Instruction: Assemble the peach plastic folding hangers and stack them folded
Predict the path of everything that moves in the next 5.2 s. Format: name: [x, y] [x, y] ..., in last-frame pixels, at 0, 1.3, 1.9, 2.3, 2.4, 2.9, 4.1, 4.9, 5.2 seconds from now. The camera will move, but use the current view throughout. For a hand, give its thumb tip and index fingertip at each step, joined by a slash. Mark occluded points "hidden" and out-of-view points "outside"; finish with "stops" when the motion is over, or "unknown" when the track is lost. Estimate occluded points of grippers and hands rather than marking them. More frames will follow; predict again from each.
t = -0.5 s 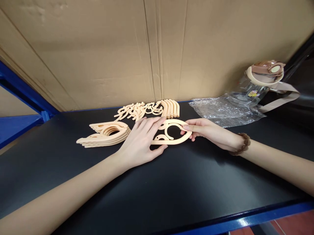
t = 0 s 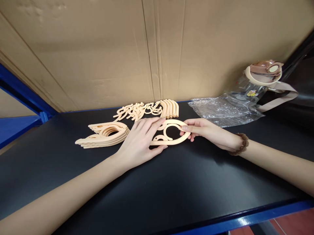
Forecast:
peach plastic folding hanger: [170, 133] [167, 139] [109, 118] [105, 125] [105, 126] [106, 129] stops
left hand: [164, 143]/[166, 122] [171, 153]/[170, 125] [118, 127]/[117, 108] [118, 123]/[114, 109] [117, 121]/[112, 107] [113, 137]/[114, 120] [99, 138]/[101, 114] stops
right hand: [181, 128]/[180, 134] [179, 136]/[176, 138] [180, 131]/[176, 137] [179, 134]/[177, 139] [179, 135]/[177, 139] stops

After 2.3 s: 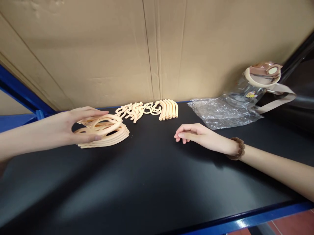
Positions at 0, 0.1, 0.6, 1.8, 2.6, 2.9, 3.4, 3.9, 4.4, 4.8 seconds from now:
left hand: [115, 123]/[112, 108] [114, 122]/[110, 107] [111, 137]/[112, 120] [95, 139]/[99, 114] [93, 140]/[99, 114] [94, 140]/[100, 114] [96, 141]/[101, 112] [103, 142]/[104, 108] [110, 141]/[112, 111] [106, 144]/[111, 111]

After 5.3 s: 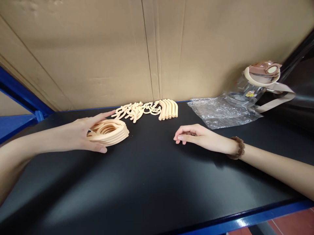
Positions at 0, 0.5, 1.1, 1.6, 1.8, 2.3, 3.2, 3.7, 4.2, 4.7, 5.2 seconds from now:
peach plastic folding hanger: [105, 129] [107, 129] [105, 128] [104, 128] [104, 128] [104, 128] [97, 129] stops
small curved peach hanger connector: hidden hidden hidden hidden hidden hidden hidden hidden [149, 128] [167, 141] [169, 140]
left hand: [108, 144]/[112, 111] [115, 143]/[120, 113] [113, 140]/[114, 109] [112, 136]/[114, 109] [112, 137]/[113, 108] [114, 136]/[115, 108] [150, 129]/[140, 125] [150, 129]/[141, 123] [160, 141]/[163, 139] [164, 143]/[171, 140] [156, 132]/[150, 122]
right hand: [178, 138]/[176, 142] [178, 138]/[175, 142] [178, 138]/[175, 142] [179, 138]/[176, 142] [178, 138]/[176, 142] [178, 137]/[176, 143] [177, 139]/[175, 143] [178, 138]/[175, 142] [178, 139]/[175, 142] [178, 139]/[175, 143] [177, 149]/[168, 150]

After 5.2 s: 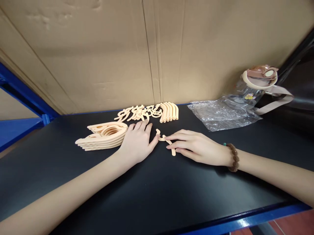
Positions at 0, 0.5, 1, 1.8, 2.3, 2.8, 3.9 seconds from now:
small curved peach hanger connector: [169, 142] [170, 142] [171, 144] [174, 145] [175, 148] [171, 153] [165, 150]
small curved peach hanger connector: [147, 118] [147, 119] [153, 127] [163, 142] [165, 149] [166, 144] [164, 145]
left hand: [157, 134]/[151, 125] [163, 137]/[150, 130] [168, 144]/[163, 138] [168, 150]/[163, 152] [166, 143]/[164, 143] [168, 149]/[172, 139] [169, 154]/[173, 141]
right hand: [177, 151]/[168, 151] [176, 152]/[169, 151] [177, 152]/[172, 152] [177, 149]/[169, 147] [179, 147]/[169, 146] [178, 150]/[174, 151] [178, 151]/[176, 148]

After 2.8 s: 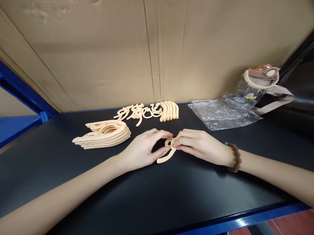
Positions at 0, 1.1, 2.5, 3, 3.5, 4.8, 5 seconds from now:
small curved peach hanger connector: [171, 152] [165, 149] [163, 150] [163, 149] [161, 150] [164, 150] [164, 151]
small curved peach hanger connector: [167, 143] [165, 144] [160, 146] [158, 146] [156, 147] [161, 145] [161, 145]
left hand: [168, 148]/[172, 138] [169, 153]/[173, 140] [163, 136]/[153, 124] [158, 126]/[153, 121] [155, 122]/[150, 119] [148, 118]/[151, 119] [149, 115]/[152, 119]

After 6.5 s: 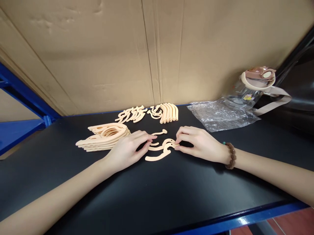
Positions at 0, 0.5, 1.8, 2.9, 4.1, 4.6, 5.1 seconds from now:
long peach hanger arm: [176, 110] [176, 110] [176, 110] [176, 110] [176, 112] [176, 112] [184, 126]
left hand: [150, 143]/[157, 139] [155, 155]/[157, 149] [154, 155]/[162, 151] [150, 145]/[157, 139] [149, 146]/[156, 141] [150, 145]/[157, 138] [153, 153]/[160, 145]
right hand: [176, 147]/[177, 147] [175, 147]/[178, 146] [176, 149]/[172, 146] [177, 139]/[174, 135] [169, 109]/[175, 110] [170, 109]/[175, 111] [183, 125]/[176, 111]

